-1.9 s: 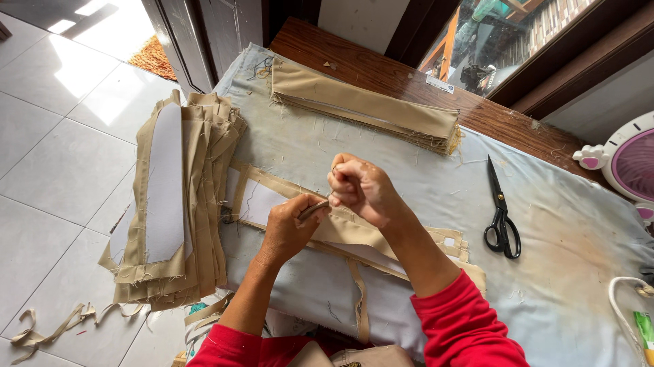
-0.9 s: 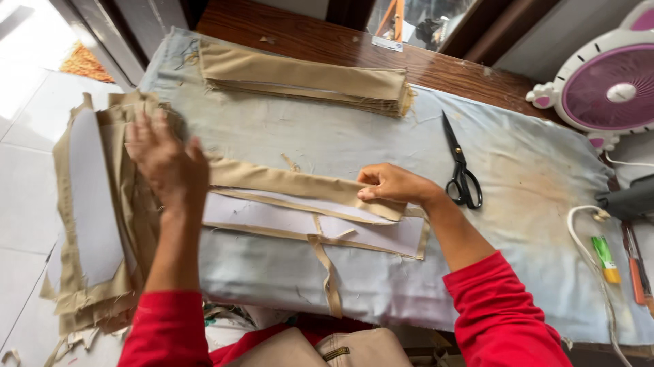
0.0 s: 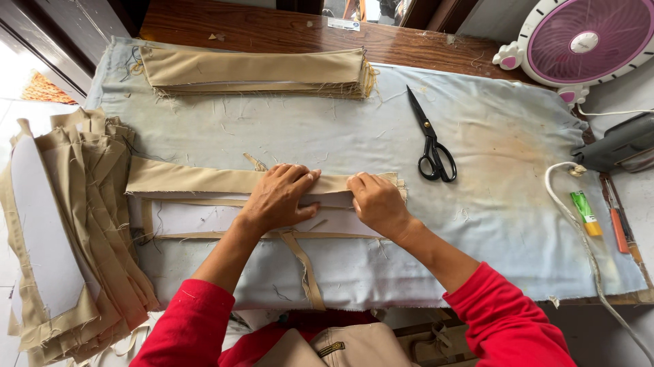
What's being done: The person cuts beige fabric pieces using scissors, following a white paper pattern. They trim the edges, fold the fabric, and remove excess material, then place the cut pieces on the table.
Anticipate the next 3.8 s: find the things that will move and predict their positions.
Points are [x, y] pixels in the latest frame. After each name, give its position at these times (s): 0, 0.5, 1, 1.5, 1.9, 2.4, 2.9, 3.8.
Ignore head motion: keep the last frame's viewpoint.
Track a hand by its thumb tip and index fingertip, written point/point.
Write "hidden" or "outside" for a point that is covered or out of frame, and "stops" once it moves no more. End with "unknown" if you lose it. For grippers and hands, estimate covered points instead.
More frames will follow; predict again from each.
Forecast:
plain beige fabric collar piece: [248, 181] [246, 188] [250, 190] [251, 188] [252, 185] [233, 180] [215, 175] [219, 173]
left hand: [317, 206]/[316, 177] [299, 196]/[299, 201] [358, 200]/[354, 182] [357, 206]/[354, 194] [358, 201]/[351, 194] [343, 198]/[338, 183] [315, 222]/[311, 213] [301, 239]/[297, 227]
right hand: [356, 193]/[354, 187] [352, 200]/[351, 204] [382, 209]/[369, 206] [371, 214]/[364, 199] [383, 204]/[382, 208] [353, 197]/[345, 178] [331, 181]/[325, 189] [318, 226]/[320, 231]

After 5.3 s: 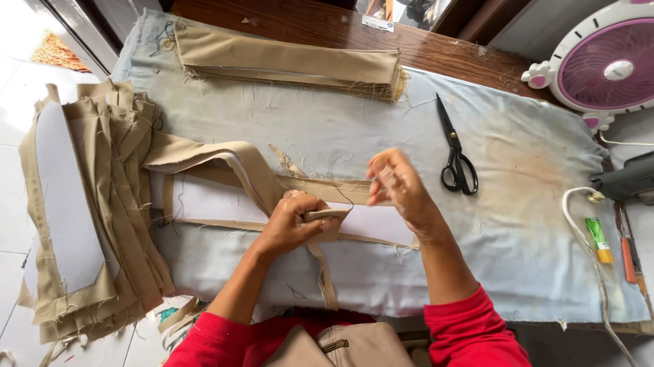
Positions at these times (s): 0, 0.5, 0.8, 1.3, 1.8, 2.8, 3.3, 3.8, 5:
plain beige fabric collar piece: [248, 163] [310, 173] [321, 132] [317, 139] [314, 142] [315, 145] [315, 146] [317, 149] [289, 64]
left hand: [331, 225]/[326, 220] [306, 171]/[303, 169] [261, 146]/[260, 109] [297, 141]/[306, 132] [308, 138]/[309, 140] [306, 149]/[295, 127] [227, 127]/[215, 112] [212, 101]/[221, 109] [175, 16]/[172, 35]
right hand: [378, 162]/[371, 166] [416, 138]/[420, 154] [399, 131]/[411, 111] [339, 150]/[333, 132] [328, 141]/[326, 134] [325, 148]/[332, 129] [410, 134]/[424, 126] [428, 135]/[429, 137] [396, 52]/[400, 52]

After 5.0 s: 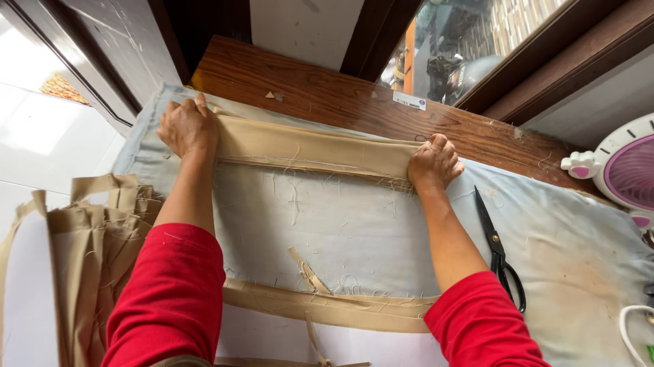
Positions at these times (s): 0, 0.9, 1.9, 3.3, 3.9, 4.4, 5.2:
beige collar piece with white lining: [312, 344] [312, 344] [312, 344] [312, 344] [310, 336] [319, 326] [333, 228]
thin beige fabric scrap strip: [325, 361] [325, 361] [323, 346] hidden hidden hidden hidden
left hand: [201, 95]/[195, 112] [264, 181]/[256, 139] outside [289, 363]/[287, 331] [294, 335]/[288, 334] [300, 328]/[295, 333] [199, 155]/[149, 123]
right hand: [430, 143]/[434, 142] [405, 277]/[401, 261] outside outside outside/[334, 357] [350, 346]/[349, 324] [397, 325]/[375, 292]

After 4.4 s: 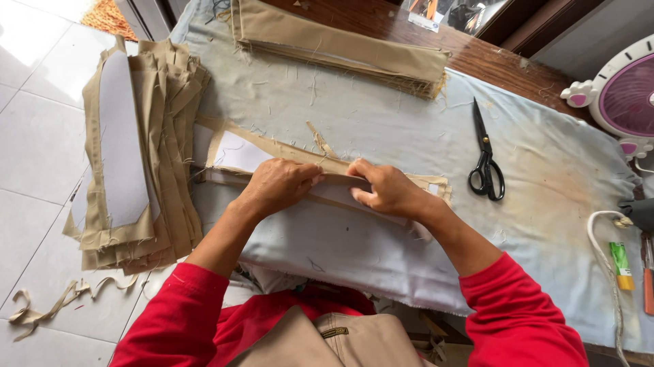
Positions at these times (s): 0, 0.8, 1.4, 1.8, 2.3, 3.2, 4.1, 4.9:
beige collar piece with white lining: [329, 181] [344, 53] [286, 78] [202, 17] [244, 149] [220, 150] [226, 158] [225, 165]
black scissors: [485, 151] [485, 151] [485, 145] [486, 157] [399, 218] [346, 200] [354, 209] [354, 210]
left hand: [314, 178]/[309, 182] outside [332, 137]/[328, 136] [234, 61]/[239, 37] [328, 137]/[323, 127] [307, 141]/[295, 126] [320, 157]/[308, 140] [322, 169]/[314, 151]
right hand: [354, 195]/[354, 178] [394, 142]/[378, 111] [477, 178]/[490, 171] [485, 181]/[481, 181] [396, 252]/[389, 248] [344, 240]/[342, 245] [345, 249]/[348, 258] [344, 249]/[347, 260]

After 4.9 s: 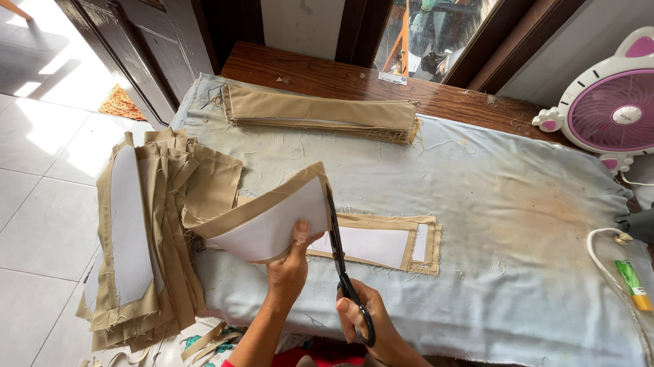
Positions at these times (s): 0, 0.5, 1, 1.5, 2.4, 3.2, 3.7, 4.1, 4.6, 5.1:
beige collar piece with white lining: [220, 231] [222, 235] [222, 234] [222, 233] [236, 132] [305, 74] [312, 100] [322, 156] [328, 171] [327, 170]
black scissors: [340, 260] [343, 261] [345, 259] [345, 260] [345, 287] [364, 254] [373, 281] [370, 308] [377, 294] [376, 295]
left hand: [306, 225]/[299, 209] [310, 231]/[306, 217] [314, 238]/[308, 219] [311, 238]/[308, 221] [291, 182]/[296, 173] [311, 102]/[302, 61] [319, 148]/[309, 119] [328, 210]/[327, 203] [340, 228]/[340, 223] [337, 230]/[335, 224]
right hand: [335, 300]/[342, 311] [334, 298]/[344, 313] [343, 296]/[346, 311] [337, 297]/[350, 312] [357, 329]/[355, 336] [368, 295]/[363, 303] [378, 329]/[376, 334] [382, 352]/[382, 361] [383, 334]/[378, 347] [380, 334]/[385, 350]

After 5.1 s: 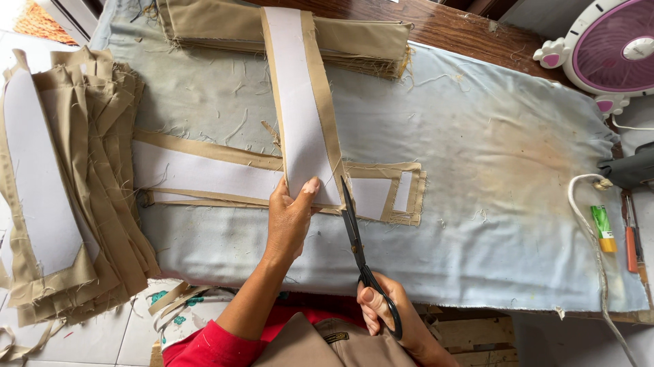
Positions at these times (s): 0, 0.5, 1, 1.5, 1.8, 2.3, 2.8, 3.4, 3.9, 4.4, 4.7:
beige collar piece with white lining: [301, 107] [302, 105] [306, 111] [306, 113] [307, 113] [277, 111] [271, 127] [270, 114] [271, 110] [273, 110] [284, 125]
black scissors: [357, 250] [359, 248] [357, 244] [357, 243] [358, 244] [344, 251] [343, 251] [340, 239] [331, 222] [330, 225] [329, 216]
left hand: [314, 181]/[312, 173] [316, 180]/[316, 173] [322, 193]/[323, 187] [324, 195]/[325, 191] [321, 187]/[299, 168] [294, 164]/[274, 111] [296, 186]/[269, 128] [294, 174]/[270, 117] [299, 177]/[277, 119] [294, 162]/[280, 124] [293, 173]/[288, 121]
right hand: [359, 290]/[364, 303] [356, 292]/[368, 303] [358, 286]/[362, 299] [354, 282]/[364, 298] [354, 282]/[364, 299] [346, 292]/[361, 302] [350, 301]/[355, 305] [340, 284]/[359, 294] [332, 269]/[339, 278] [326, 269]/[343, 281] [330, 266]/[333, 274]

